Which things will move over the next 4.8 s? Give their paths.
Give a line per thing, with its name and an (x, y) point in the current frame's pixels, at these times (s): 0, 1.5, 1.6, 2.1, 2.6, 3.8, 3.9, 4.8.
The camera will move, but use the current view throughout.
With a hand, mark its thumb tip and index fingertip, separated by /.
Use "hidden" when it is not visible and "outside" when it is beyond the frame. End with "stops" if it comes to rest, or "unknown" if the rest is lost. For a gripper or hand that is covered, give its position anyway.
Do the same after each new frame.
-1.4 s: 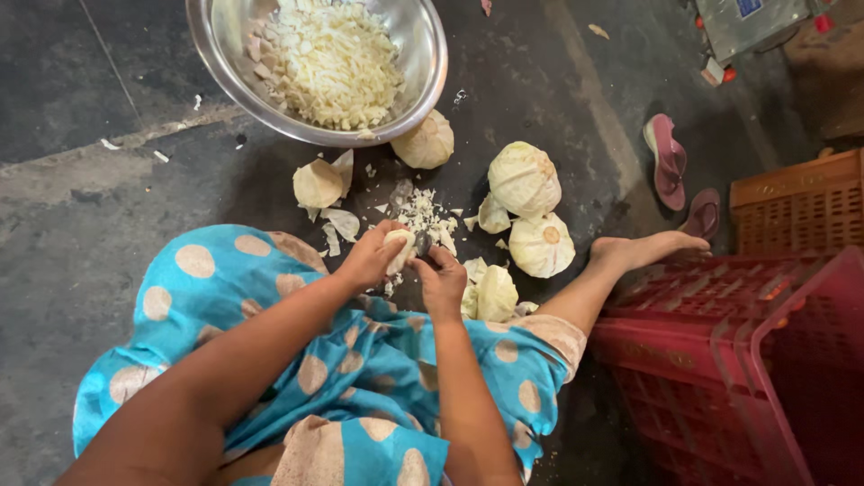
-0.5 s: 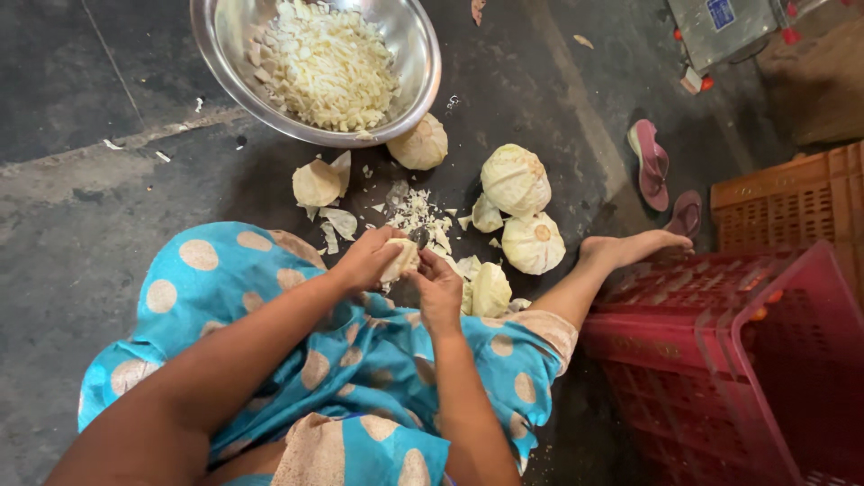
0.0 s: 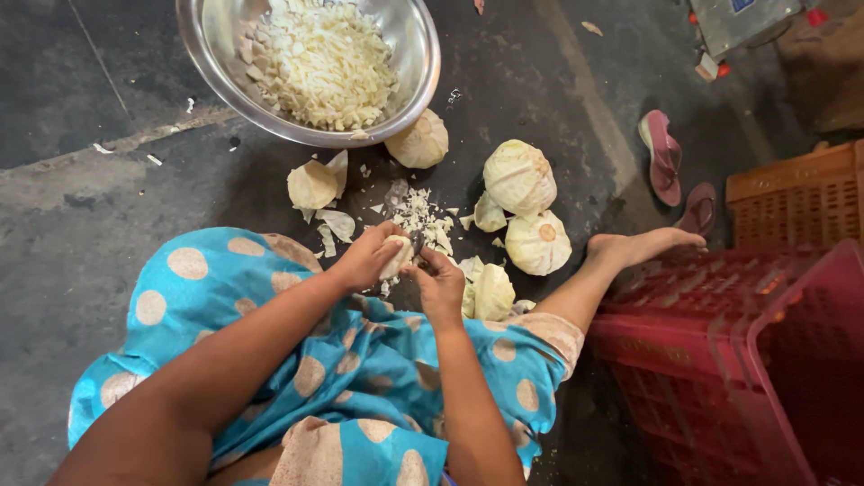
small pale cabbage wedge: (397, 255) (401, 250) (400, 246) (397, 251) (403, 257) (398, 247) (402, 243) (391, 276)
left hand: (401, 240)/(406, 239) (400, 235)/(401, 230) (398, 236)/(396, 230) (397, 237)/(396, 233) (401, 243)/(403, 241) (389, 269)/(406, 226) (391, 263)/(403, 223) (393, 293)/(395, 270)
right hand: (406, 267)/(413, 249) (410, 265)/(414, 246) (411, 263)/(413, 246) (404, 264)/(414, 244) (408, 274)/(415, 251) (411, 265)/(421, 241) (411, 260)/(416, 244) (391, 293)/(390, 276)

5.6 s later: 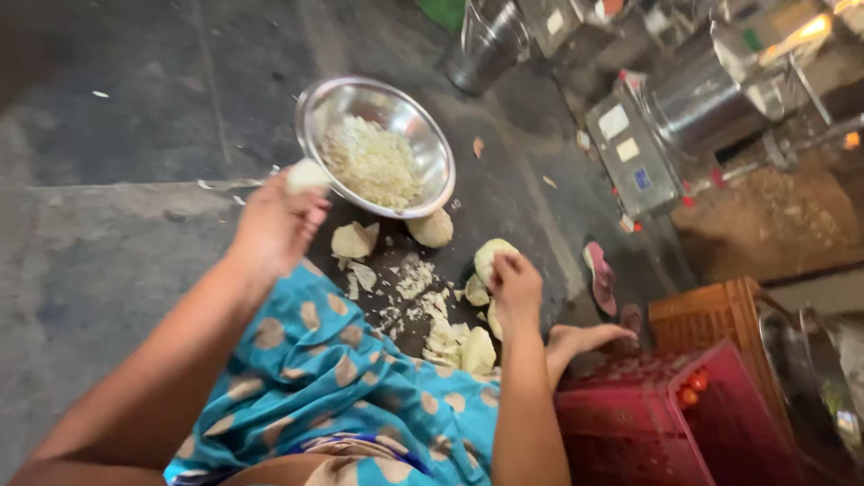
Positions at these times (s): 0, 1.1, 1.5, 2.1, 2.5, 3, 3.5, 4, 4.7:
small pale cabbage wedge: (306, 177) (494, 260) (618, 315) (445, 248) (434, 256) (437, 261) (419, 306) (423, 326) (423, 326)
left hand: (317, 191)/(315, 165) (703, 431)/(640, 431) (634, 338)/(621, 333) (445, 283)/(449, 222) (440, 278)/(443, 232) (435, 287)/(442, 244) (415, 313)/(430, 293) (420, 332)/(429, 313) (417, 333)/(427, 307)
right hand: (498, 255)/(496, 254) (778, 398)/(773, 414) (630, 324)/(626, 322) (416, 264)/(427, 244) (425, 286)/(432, 292) (439, 308)/(443, 313) (444, 342)/(443, 333) (423, 340)/(430, 319) (427, 343)/(434, 317)

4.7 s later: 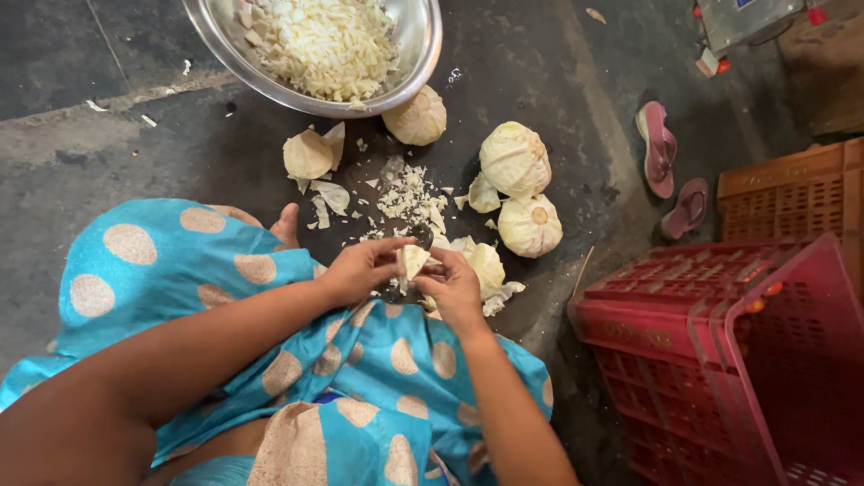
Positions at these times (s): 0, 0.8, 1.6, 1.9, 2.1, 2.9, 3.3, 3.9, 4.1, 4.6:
left hand: (404, 272)/(414, 239) (405, 257)/(412, 233) (401, 246)/(406, 229) (400, 246)/(404, 232) (399, 248)/(405, 237) (409, 265)/(423, 251) (409, 267)/(421, 244) (410, 256)/(417, 235) (409, 251)/(413, 231) (408, 245)/(414, 227)
right hand: (418, 280)/(426, 247) (425, 260)/(424, 239) (420, 253)/(418, 235) (417, 255)/(415, 239) (414, 259)/(413, 246) (423, 277)/(429, 257) (409, 287)/(423, 248) (410, 275)/(424, 243) (411, 272)/(422, 245) (409, 263)/(419, 242)

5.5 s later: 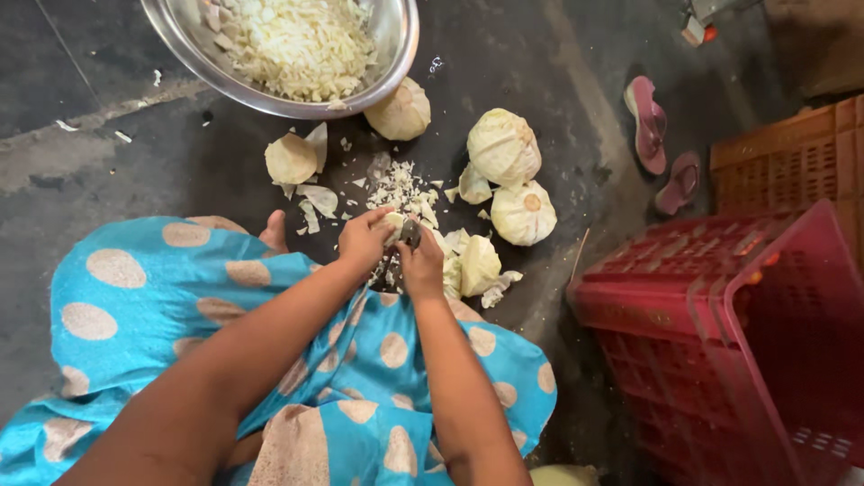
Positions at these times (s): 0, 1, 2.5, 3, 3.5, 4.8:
small pale cabbage wedge: (391, 227) (402, 249) (390, 237) (394, 282) (242, 42) (394, 261)
left hand: (391, 229)/(389, 212) (398, 246)/(404, 228) (389, 240)/(389, 224) (392, 278)/(400, 267) (244, 55)/(230, 17) (393, 257)/(399, 252)
right hand: (398, 245)/(409, 219) (401, 265)/(408, 242) (395, 254)/(408, 228) (386, 301)/(385, 283) (316, 9)/outside (402, 276)/(405, 254)

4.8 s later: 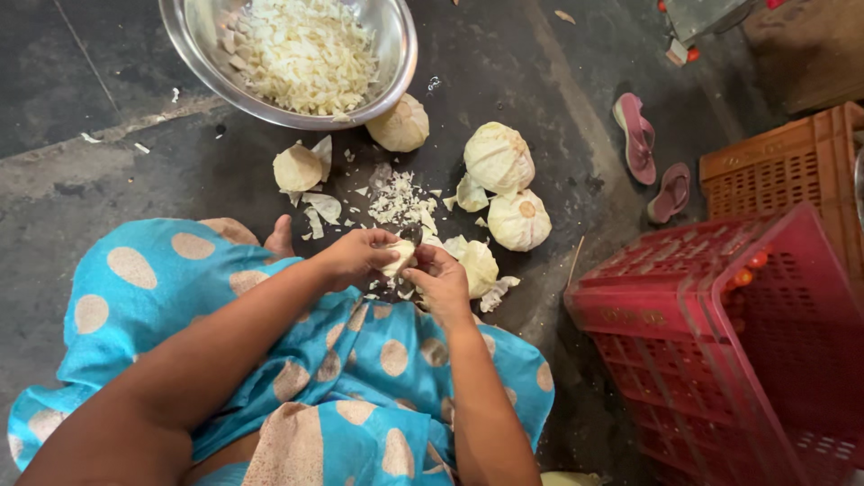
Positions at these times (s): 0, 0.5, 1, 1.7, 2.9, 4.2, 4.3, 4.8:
small pale cabbage wedge: (398, 257) (400, 255) (402, 252) (402, 249) (395, 237) stops
left hand: (397, 253)/(403, 250) (395, 272)/(409, 242) (397, 252)/(411, 243) (400, 242)/(407, 245) (392, 230)/(394, 233) (395, 240)/(402, 239) (396, 241)/(403, 238) (392, 232)/(392, 240)
right hand: (406, 271)/(409, 250) (414, 264)/(421, 242) (400, 279)/(416, 239) (404, 265)/(412, 243) (400, 247)/(413, 223) (403, 258)/(409, 241) (405, 260)/(413, 238) (399, 253)/(412, 229)

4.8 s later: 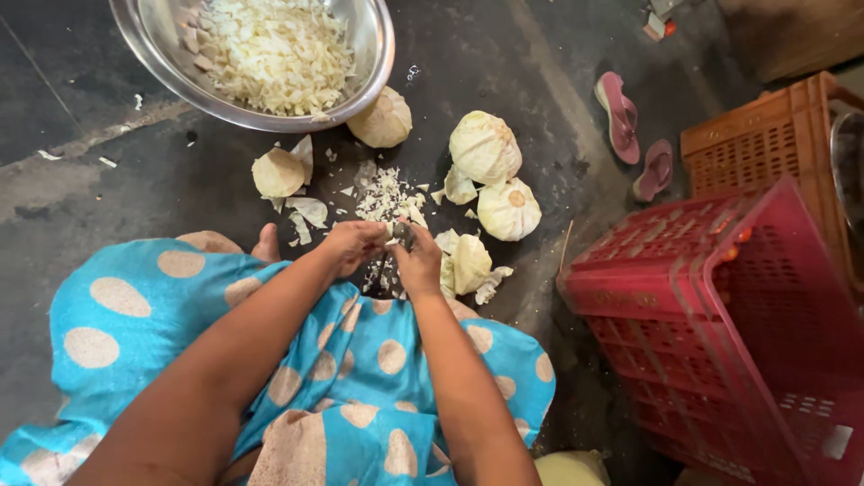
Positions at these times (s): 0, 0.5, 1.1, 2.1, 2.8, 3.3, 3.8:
small pale cabbage wedge: (390, 234) (402, 251) (400, 247) (394, 239) stops
left hand: (382, 225)/(384, 233) (393, 244)/(401, 240) (397, 253)/(399, 236) (393, 252)/(398, 227) (393, 246)/(393, 224) (391, 244)/(392, 223) (387, 244)/(387, 229)
right hand: (391, 247)/(402, 221) (395, 263)/(404, 237) (399, 264)/(402, 237) (403, 253)/(405, 227) (402, 245)/(401, 224) (407, 249)/(405, 225) (400, 243)/(401, 242)

